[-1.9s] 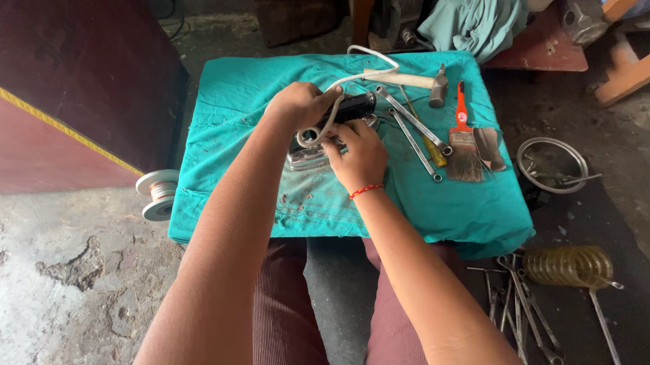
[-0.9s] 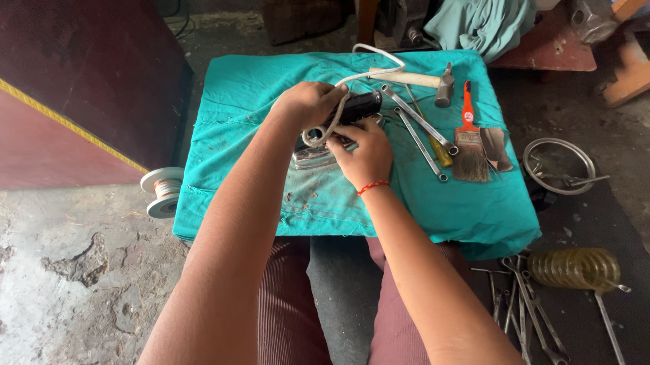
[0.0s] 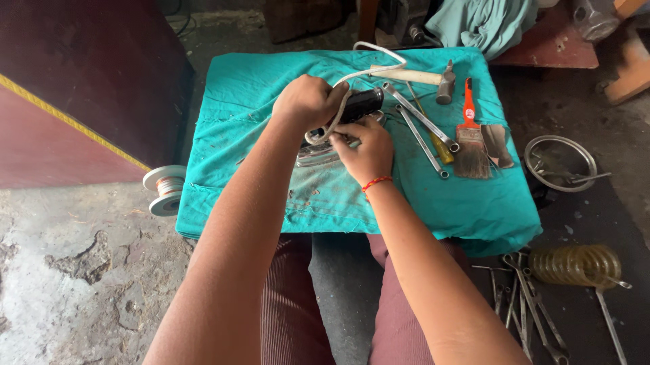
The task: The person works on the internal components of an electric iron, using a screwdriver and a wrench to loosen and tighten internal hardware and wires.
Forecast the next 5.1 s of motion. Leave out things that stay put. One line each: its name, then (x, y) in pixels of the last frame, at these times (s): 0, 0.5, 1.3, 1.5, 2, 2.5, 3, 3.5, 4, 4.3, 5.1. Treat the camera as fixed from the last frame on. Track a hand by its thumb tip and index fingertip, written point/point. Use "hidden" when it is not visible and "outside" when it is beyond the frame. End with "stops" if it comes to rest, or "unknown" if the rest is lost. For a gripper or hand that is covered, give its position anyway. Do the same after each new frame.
electric iron with black handle and cord: (335, 121) (335, 120) (330, 121) (325, 120) (322, 109) stops
left hand: (346, 85)/(322, 111) (348, 85)/(322, 109) (316, 109)/(312, 110) (313, 107)/(317, 105) (305, 103)/(312, 98) (312, 104)/(310, 109) (310, 100)/(307, 100) (310, 99)/(318, 95) (308, 102)/(311, 98) (310, 106)/(308, 101) (322, 83)/(315, 87)
right hand: (332, 136)/(334, 127) (332, 135)/(335, 124) (332, 130)/(353, 125) (325, 124)/(350, 115) (329, 112)/(349, 95) (334, 115)/(347, 99) (330, 114)/(347, 102) (331, 114)/(346, 104) (334, 118)/(343, 107) (333, 122)/(342, 112) (350, 110)/(355, 108)

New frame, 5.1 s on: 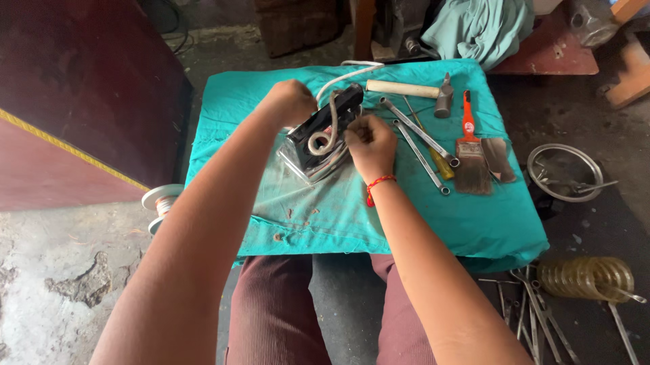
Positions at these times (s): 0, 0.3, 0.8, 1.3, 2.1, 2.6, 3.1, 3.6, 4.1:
electric iron with black handle and cord: (321, 135) (325, 137) (333, 136) (333, 134) (337, 137) (341, 134) (336, 136) stops
left hand: (317, 105)/(311, 109) (357, 138)/(330, 120) (332, 141)/(331, 119) (331, 134)/(326, 124) (334, 132)/(329, 126) (334, 132)/(325, 124) stops
right hand: (347, 132)/(351, 130) (349, 134)/(352, 131) (340, 142)/(358, 130) (335, 142)/(346, 146) (318, 149)/(312, 148) (309, 174)/(326, 140) (335, 144)/(352, 143) (328, 144)/(369, 131) (327, 148)/(380, 108)

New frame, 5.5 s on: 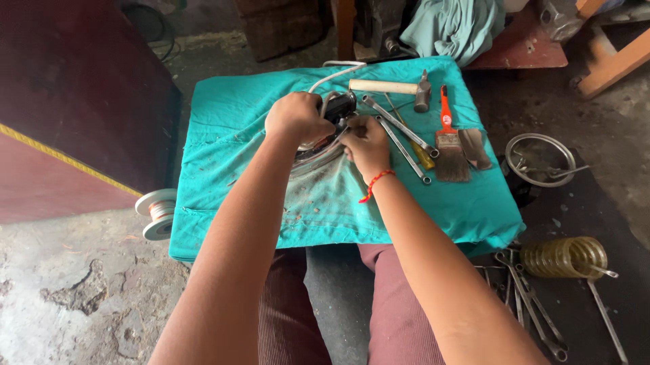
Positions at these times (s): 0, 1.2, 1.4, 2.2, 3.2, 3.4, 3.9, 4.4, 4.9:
left hand: (325, 131)/(317, 118) (318, 141)/(313, 123) (317, 144)/(313, 125) (313, 146)/(310, 126) (314, 136)/(312, 121) (316, 131)/(309, 120) (316, 131)/(311, 122) (320, 126)/(311, 117) (317, 132)/(311, 119)
right hand: (342, 137)/(350, 126) (346, 140)/(351, 136) (346, 139)/(350, 136) (346, 140)/(349, 137) (326, 139)/(337, 138) (332, 139)/(335, 131) (325, 138)/(325, 132) (326, 145)/(327, 140) (329, 140)/(332, 135)

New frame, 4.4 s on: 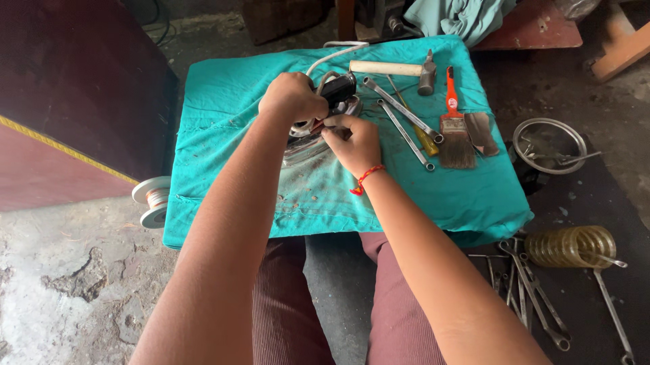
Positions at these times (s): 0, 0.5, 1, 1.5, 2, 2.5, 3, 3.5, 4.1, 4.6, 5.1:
electric iron with black handle and cord: (322, 118) (321, 117) (324, 114) (324, 110) (319, 124) (321, 121) (318, 125) (322, 127) (323, 126) (323, 132) (310, 124)
yellow-handled screwdriver: (416, 126) (416, 126) (416, 126) (416, 126) (416, 126) (416, 126) (416, 126) (411, 158) (451, 143) (440, 141) (441, 138)
long steel ring wrench: (403, 111) (403, 111) (403, 111) (403, 111) (403, 111) (403, 111) (398, 113) (397, 119) (379, 127) stops
left hand: (318, 112)/(308, 102) (315, 118)/(309, 104) (311, 125)/(308, 110) (316, 108)/(315, 98) (326, 114)/(316, 78) (301, 133)/(293, 89) (305, 157)/(317, 92) (313, 145)/(297, 103) (307, 145)/(296, 108) (311, 124)/(339, 123) (290, 107)/(324, 100)
right hand: (324, 132)/(326, 126) (327, 126)/(330, 121) (328, 124)/(329, 121) (333, 124)/(334, 121) (353, 172)/(351, 161) (403, 141)/(406, 128) (408, 142)/(414, 127) (401, 144)/(414, 122) (444, 123)/(460, 119) (446, 122)/(458, 118) (443, 122)/(453, 121)

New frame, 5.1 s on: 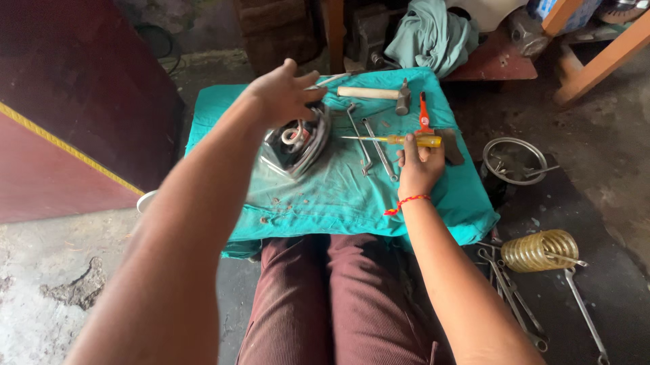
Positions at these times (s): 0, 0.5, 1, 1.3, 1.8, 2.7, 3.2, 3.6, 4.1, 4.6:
electric iron with black handle and cord: (298, 137) (307, 121) (310, 131) (308, 131) (310, 130) (308, 133) (311, 132) (311, 133) (310, 130) (307, 124)
yellow-handled screwdriver: (396, 139) (402, 135) (398, 139) (392, 137) (387, 138) (363, 143) (362, 138) stops
left hand: (280, 123)/(309, 117) (299, 120)/(290, 104) (293, 124)/(297, 109) (291, 124)/(293, 112) (292, 127)/(292, 112) (313, 134)/(292, 123) (316, 135)/(289, 125) (316, 134)/(289, 124) (315, 130)/(291, 122) (309, 124)/(289, 117)
right hand: (410, 135)/(419, 134) (409, 138)/(421, 136) (399, 141)/(417, 143) (396, 140)/(415, 142) (393, 140)/(410, 140) (374, 147)/(373, 150) (370, 152)/(369, 157) (365, 151)/(368, 156) (358, 159)/(367, 163) (360, 156)/(361, 158)

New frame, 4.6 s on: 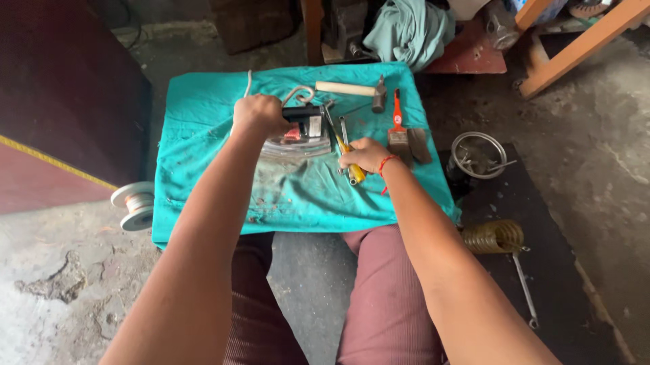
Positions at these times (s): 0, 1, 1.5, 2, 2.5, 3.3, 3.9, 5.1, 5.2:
yellow-handled screwdriver: (345, 152) (358, 156) (355, 166) (355, 160) (355, 155) (357, 159) (355, 160) (354, 146) (352, 149)
right hand: (343, 162)/(344, 163) (358, 160)/(364, 153) (359, 180)/(356, 165) (365, 170)/(357, 158) (354, 164)/(352, 172) (363, 168)/(359, 175) (361, 167)/(357, 175) (361, 152)/(364, 159) (358, 156)/(360, 155)

